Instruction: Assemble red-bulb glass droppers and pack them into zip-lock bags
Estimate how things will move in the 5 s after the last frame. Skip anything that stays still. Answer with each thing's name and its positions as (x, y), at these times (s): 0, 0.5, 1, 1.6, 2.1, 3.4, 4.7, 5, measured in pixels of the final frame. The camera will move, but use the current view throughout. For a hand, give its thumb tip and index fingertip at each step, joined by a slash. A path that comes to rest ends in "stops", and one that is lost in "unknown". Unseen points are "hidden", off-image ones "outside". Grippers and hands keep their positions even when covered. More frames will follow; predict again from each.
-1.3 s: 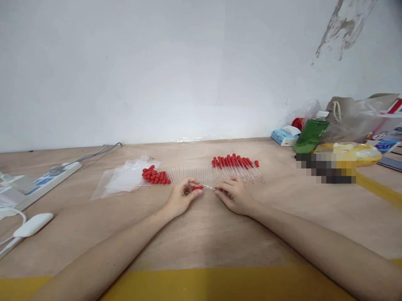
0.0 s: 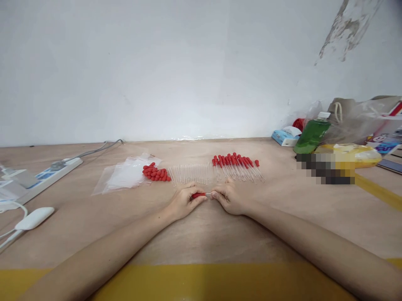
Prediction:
red rubber bulb: (199, 195) (215, 164) (214, 162) hidden hidden hidden hidden hidden
clear glass dropper tube: (212, 194) (225, 172) (219, 173) hidden hidden hidden hidden hidden
red rubber bulb: hidden hidden hidden hidden (151, 158) (196, 186) (198, 186) (199, 189)
clear glass dropper tube: hidden hidden hidden (211, 173) (219, 164) (212, 187) stops
left hand: (205, 197)/(207, 196) (186, 181)/(186, 171) (164, 169)/(164, 169) (147, 161)/(144, 163) (157, 163)/(155, 163) (203, 189)/(203, 183) (203, 189)/(207, 187) (204, 191)/(207, 190)
right hand: (213, 194)/(212, 200) (226, 173)/(224, 176) (220, 163)/(222, 167) (211, 169)/(215, 172) (220, 166)/(221, 170) (216, 190)/(212, 189) stops

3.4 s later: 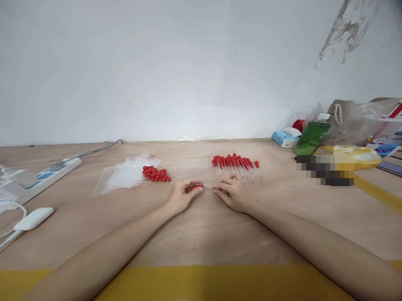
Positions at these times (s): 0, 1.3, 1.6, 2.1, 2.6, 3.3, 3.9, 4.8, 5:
red rubber bulb: (196, 187) (198, 187) (199, 190) (201, 193) (199, 197) (201, 199) (197, 200) (220, 163) hidden
clear glass dropper tube: (212, 188) (213, 189) (213, 190) (214, 192) (214, 194) (214, 197) (211, 200) (226, 172) hidden
left hand: (203, 190)/(203, 184) (203, 190)/(207, 188) (204, 192)/(207, 191) (205, 194)/(209, 197) (206, 198)/(207, 200) (209, 200)/(211, 202) (199, 205)/(206, 199) (196, 194)/(197, 187) (196, 192)/(195, 185)
right hand: (216, 191)/(212, 190) (217, 192)/(214, 192) (217, 191)/(213, 192) (222, 190)/(214, 193) (216, 193)/(214, 197) (210, 195)/(209, 204) (211, 203)/(211, 206) (227, 162)/(232, 169) (213, 166)/(218, 172)

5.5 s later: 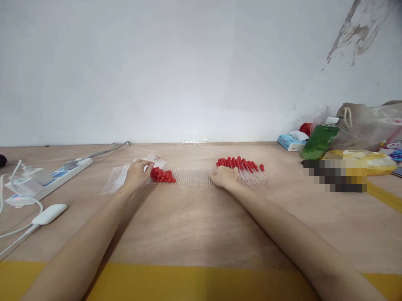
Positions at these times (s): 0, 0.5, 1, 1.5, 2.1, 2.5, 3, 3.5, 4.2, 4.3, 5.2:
red rubber bulb: hidden (151, 170) (158, 157) (203, 188) (201, 189) (203, 197) (204, 200) (224, 165) hidden hidden hidden
clear glass dropper tube: (213, 174) (215, 173) (223, 181) (218, 187) (215, 192) (217, 196) (217, 199) (233, 172) hidden hidden hidden
clear glass dropper tube: hidden hidden hidden hidden hidden hidden hidden hidden hidden (212, 175) (232, 178)
left hand: (152, 165)/(154, 165) (153, 167)/(153, 168) (156, 160)/(157, 157) (206, 192)/(202, 185) (207, 192)/(208, 189) (209, 198)/(212, 198) (211, 202)/(213, 201) (203, 197)/(207, 194) (203, 195)/(205, 195) (196, 186)/(197, 184) (165, 170)/(167, 172)
right hand: (212, 174)/(217, 177) (217, 176)/(220, 181) (227, 185)/(226, 185) (223, 192)/(217, 189) (220, 197)/(215, 196) (223, 196)/(216, 196) (217, 198)/(215, 204) (230, 172)/(236, 180) (214, 171)/(218, 171) (215, 175)/(217, 172) (236, 179)/(231, 175)

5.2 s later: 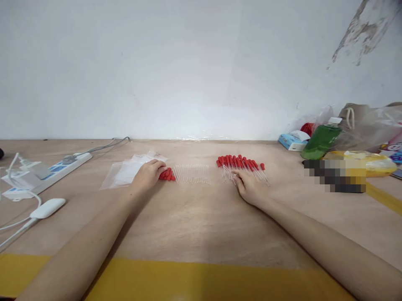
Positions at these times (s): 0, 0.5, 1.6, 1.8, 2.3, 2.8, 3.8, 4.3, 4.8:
red rubber bulb: hidden (199, 179) (204, 195) (203, 197) (208, 188) (216, 162) stops
clear glass dropper tube: (232, 176) (223, 178) (217, 194) (216, 196) (221, 189) (218, 173) hidden hidden hidden
clear glass dropper tube: hidden hidden hidden hidden hidden hidden (209, 173) (215, 163) (233, 174)
left hand: (164, 166)/(167, 168) (198, 181)/(195, 175) (210, 198)/(210, 199) (210, 199)/(210, 200) (204, 194)/(204, 181) (199, 191)/(199, 189) (169, 172)/(168, 175) (168, 167)/(165, 171) (166, 169)/(166, 171)
right hand: (236, 177)/(231, 173) (228, 183)/(227, 183) (223, 193)/(219, 196) (219, 195)/(219, 200) (222, 188)/(224, 194) (217, 166)/(220, 170) (210, 171)/(212, 174) (216, 161)/(218, 164) (238, 177)/(234, 175)

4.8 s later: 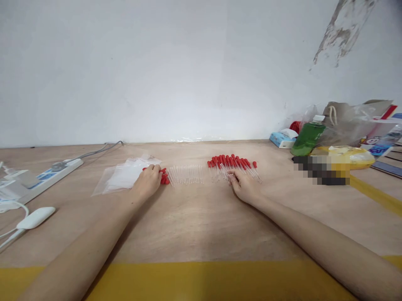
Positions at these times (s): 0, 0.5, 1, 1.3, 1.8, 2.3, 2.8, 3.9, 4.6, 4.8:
red rubber bulb: (161, 171) (192, 183) (197, 189) (198, 191) (197, 198) (198, 199) (212, 164) hidden hidden hidden
clear glass dropper tube: (226, 173) (218, 184) (211, 188) (211, 192) (212, 196) (211, 198) (221, 169) hidden hidden hidden
red rubber bulb: hidden hidden hidden hidden hidden hidden hidden (157, 175) (175, 174) (196, 189)
clear glass dropper tube: hidden hidden hidden hidden hidden hidden hidden (200, 173) (212, 166) (212, 185)
left hand: (160, 172)/(160, 174) (191, 188)/(189, 186) (201, 193)/(201, 189) (201, 193)/(204, 194) (203, 199)/(204, 201) (205, 201)/(205, 201) (196, 194)/(198, 187) (166, 175)/(162, 177) (178, 175)/(175, 168) (199, 190)/(200, 192)
right hand: (231, 176)/(227, 174) (224, 186)/(221, 185) (217, 192)/(215, 193) (217, 194)/(214, 195) (215, 195)/(213, 199) (212, 196)/(213, 205) (219, 169)/(222, 178) (201, 172)/(205, 176) (214, 169)/(212, 169) (220, 188)/(216, 188)

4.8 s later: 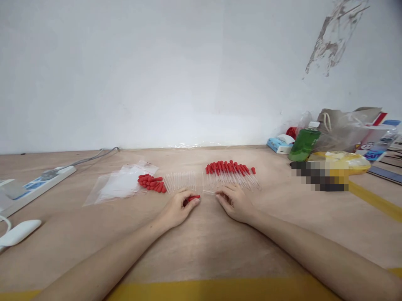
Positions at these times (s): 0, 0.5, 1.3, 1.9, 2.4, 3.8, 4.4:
clear glass dropper tube: (212, 193) (209, 197) (211, 203) (211, 201) (210, 201) hidden hidden
clear glass dropper tube: hidden hidden hidden hidden hidden (204, 181) (208, 174)
left hand: (198, 198)/(199, 201) (199, 199)/(201, 202) (202, 206)/(203, 209) (202, 205)/(204, 205) (200, 202)/(196, 210) (155, 175)/(153, 175) (164, 183)/(163, 184)
right hand: (219, 196)/(216, 196) (217, 201)/(214, 202) (216, 202)/(215, 205) (213, 201)/(214, 207) (217, 199)/(217, 201) (204, 177)/(209, 180) (209, 172)/(213, 173)

